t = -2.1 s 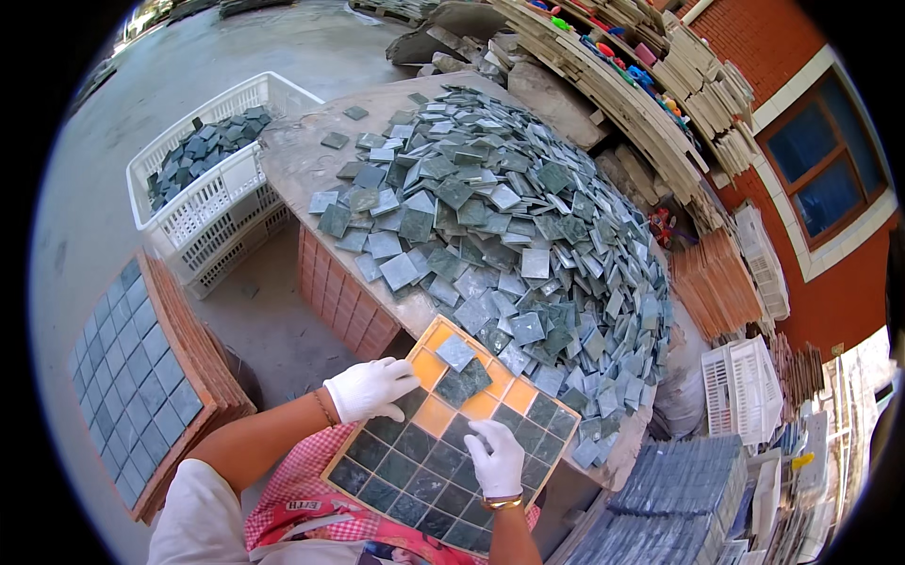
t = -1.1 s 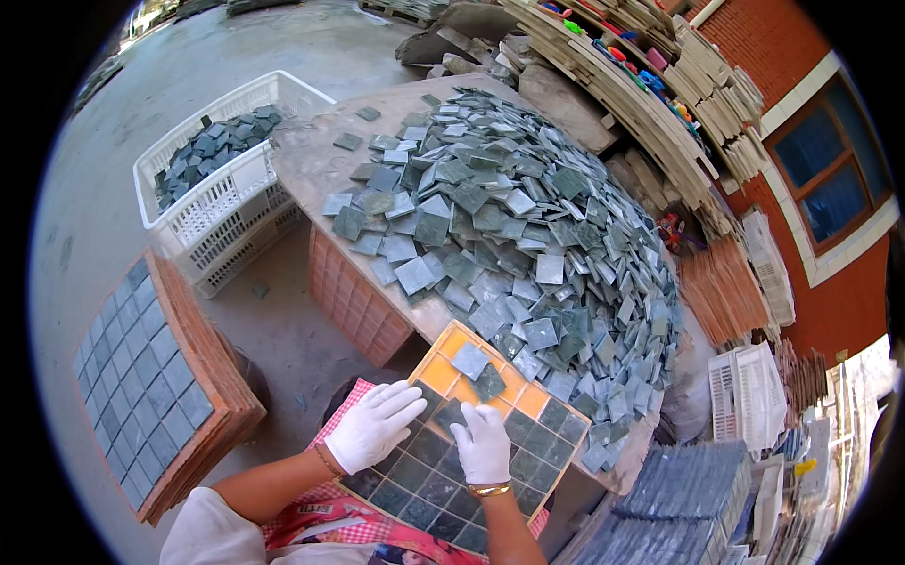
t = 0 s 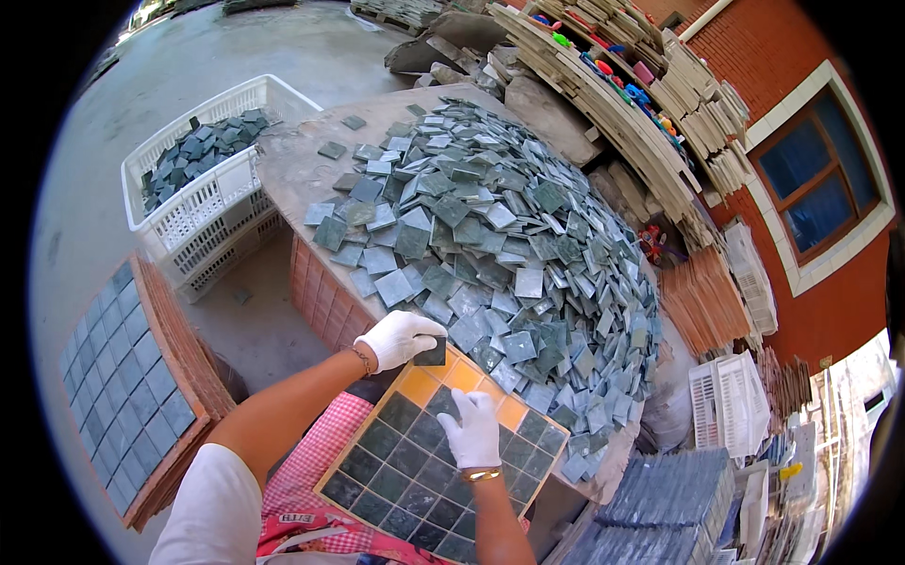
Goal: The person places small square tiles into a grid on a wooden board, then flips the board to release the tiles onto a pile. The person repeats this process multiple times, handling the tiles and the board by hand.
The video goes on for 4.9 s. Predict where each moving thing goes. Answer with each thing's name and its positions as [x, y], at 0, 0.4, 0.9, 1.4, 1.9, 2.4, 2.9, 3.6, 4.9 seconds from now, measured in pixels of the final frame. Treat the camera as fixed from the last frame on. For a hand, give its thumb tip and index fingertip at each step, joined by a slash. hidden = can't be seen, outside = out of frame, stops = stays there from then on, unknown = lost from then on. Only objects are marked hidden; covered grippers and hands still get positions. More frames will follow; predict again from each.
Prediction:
dark green square tile: hidden [517, 348] [517, 348] [516, 352] [486, 377] [490, 366] [479, 365] [479, 365] [462, 376]
left hand: [434, 339]/[443, 331] [418, 357]/[424, 331] [428, 365]/[445, 345] [440, 386]/[458, 363] [482, 397]/[481, 349] [487, 363]/[482, 353] [300, 218]/[297, 205] [379, 337]/[385, 328] [437, 388]/[446, 346]
right hand: [440, 417]/[454, 391] [470, 406]/[483, 384] [531, 352]/[552, 336] [510, 357]/[525, 341] [488, 377]/[488, 361] [509, 364]/[508, 359] [507, 418]/[523, 396] [522, 373]/[535, 363] [460, 390]/[468, 369]

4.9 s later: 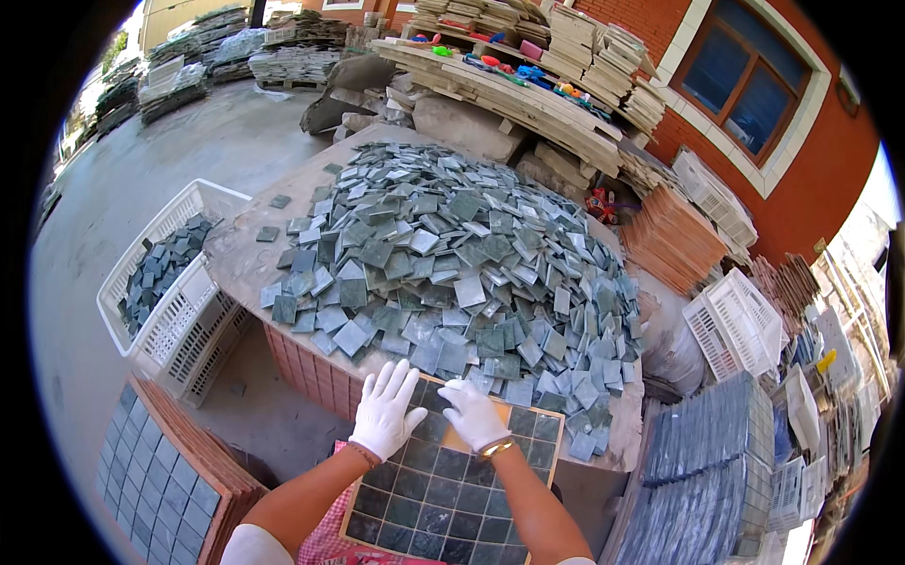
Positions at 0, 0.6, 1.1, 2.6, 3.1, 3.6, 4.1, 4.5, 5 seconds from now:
left hand: [420, 415]/[414, 375] [433, 447]/[443, 407] [428, 428]/[419, 390] [454, 412]/[463, 401] [451, 474]/[461, 440] [457, 475]/[470, 443] [450, 472]/[460, 436] [428, 438]/[433, 400] [438, 389]/[459, 365]
right hand: [444, 410]/[444, 388] [448, 419]/[452, 416] [483, 384]/[516, 360] [460, 452]/[470, 426] [490, 376]/[504, 353] [502, 396]/[507, 388] [476, 435]/[478, 418] [486, 430]/[502, 395] [503, 424]/[520, 394]

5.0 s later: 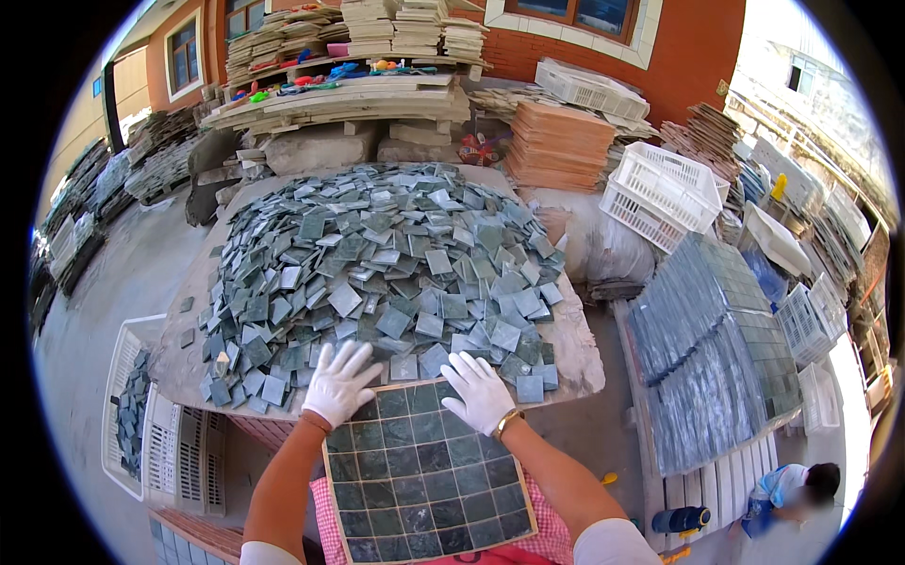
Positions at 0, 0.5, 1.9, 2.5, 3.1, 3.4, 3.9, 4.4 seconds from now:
reddish-orange grid board: [266, 434] [266, 434] [266, 434] [266, 434] [266, 434] [266, 434] [264, 433] [260, 454]
left hand: [372, 397]/[378, 367] [348, 391]/[345, 366] [372, 536]/[336, 505] [308, 521]/[334, 507] [314, 510]/[334, 505] [311, 452]/[298, 444] [323, 434]/[309, 416] [275, 455]/[276, 455]
right hand: [445, 401]/[446, 367] [362, 488]/[358, 441] [399, 536]/[389, 496] outside/[369, 536] [388, 426]/[373, 386] [465, 471]/[460, 430] stops

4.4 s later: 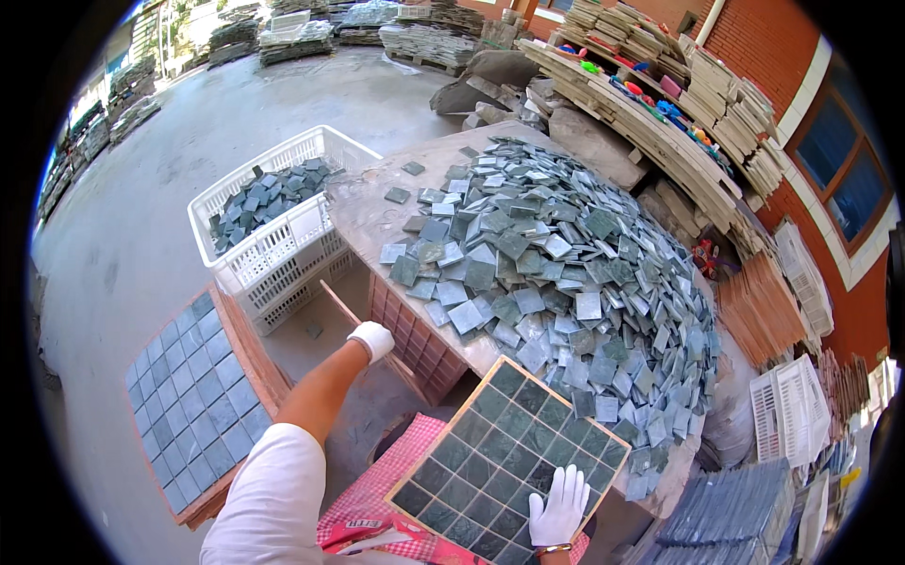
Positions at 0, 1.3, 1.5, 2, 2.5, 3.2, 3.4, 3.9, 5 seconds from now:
reddish-orange grid board: [375, 343] [514, 481] [509, 479] [477, 479] [511, 493] [535, 457] [535, 462] [511, 476] [577, 430]
left hand: [376, 348]/[374, 348] [379, 423]/[388, 427] [389, 415]/[398, 419] [370, 429]/[366, 443] [402, 455]/[404, 461] [438, 372]/[460, 385] [438, 381]/[459, 394] [414, 449]/[401, 447] [494, 416]/[501, 390]
right hand: [529, 497]/[559, 469] [554, 560]/[550, 522] [628, 512]/[594, 484] [604, 544]/[636, 532] [563, 544]/[556, 541] [495, 539]/[499, 530] [561, 536]/[568, 531] [558, 546]/[572, 535] [626, 509]/[628, 496]

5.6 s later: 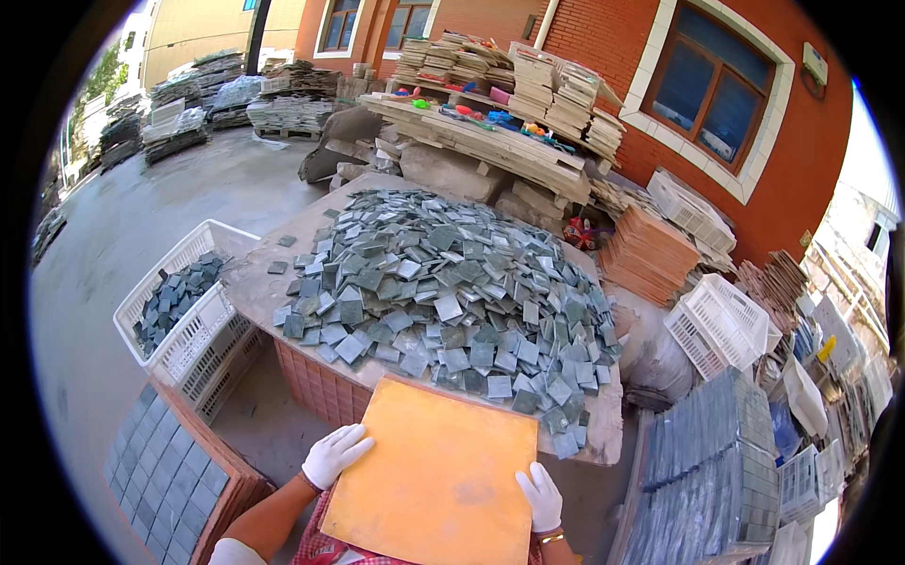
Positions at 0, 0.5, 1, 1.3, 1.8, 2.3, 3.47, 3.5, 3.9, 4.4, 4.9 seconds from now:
yellow grid tray: [438, 473] [443, 467] [439, 469] [439, 470] [440, 469] [489, 366] [498, 320] [498, 319] [498, 308] [508, 299] [505, 296]
reddish-orange grid board: [460, 394] [459, 392] [439, 468] stops
dark grey square tile: hidden hidden hidden hidden hidden [435, 337] [470, 259] [467, 261] [370, 344] [360, 503] [381, 527]
left hand: [356, 457]/[371, 440] [367, 477]/[349, 427] [350, 548]/[336, 487] [348, 541]/[334, 487] [343, 540]/[323, 485] [382, 340]/[393, 336] [462, 265]/[468, 242] [460, 266]/[466, 245] [366, 347]/[365, 336] [353, 512]/[354, 501] [371, 547]/[377, 538]
right hand: [519, 491]/[519, 474] [526, 498]/[543, 476] outside/[525, 525] outside/[518, 521] outside/[531, 522] [563, 403]/[565, 399] [542, 399]/[545, 392] [541, 399]/[545, 391] [557, 374]/[550, 372] [578, 340]/[584, 334] [560, 429]/[555, 422]

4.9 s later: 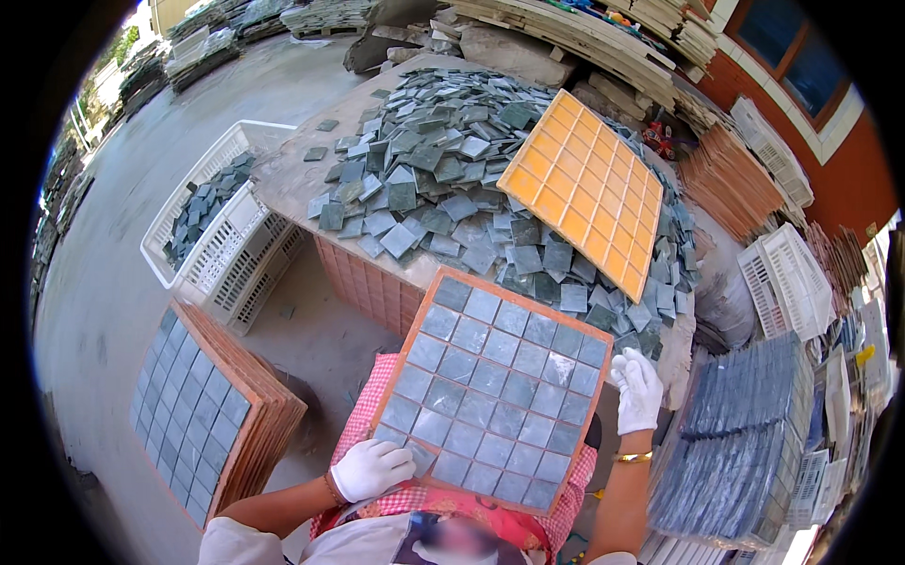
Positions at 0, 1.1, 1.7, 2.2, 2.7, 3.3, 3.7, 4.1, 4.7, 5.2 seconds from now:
reddish-orange grid board: [491, 393] [496, 396] [489, 392] [494, 391] [490, 393] [488, 402] [446, 400] [220, 400] [179, 412] [180, 408]
dark grey square tile: [417, 458] [417, 456] [417, 456] [417, 456] [417, 456] [418, 455] [409, 475] [250, 492] [224, 500] [224, 497]
left hand: [404, 479]/[411, 469] [502, 394]/[503, 343] [553, 399]/[556, 349] [425, 448]/[429, 399] [397, 434]/[374, 378] [398, 398]/[405, 373] [375, 431]/[375, 394] [185, 479]/[184, 456] [171, 489]/[177, 493] [145, 491]/[147, 485]
right hand: [632, 361]/[626, 350] [581, 439]/[590, 426] [592, 435]/[599, 421] [559, 476]/[574, 461] [549, 458]/[558, 458] [566, 470]/[575, 459] [581, 468]/[583, 453] [339, 373]/[338, 365] [224, 367]/[244, 367] [236, 370]/[240, 357]

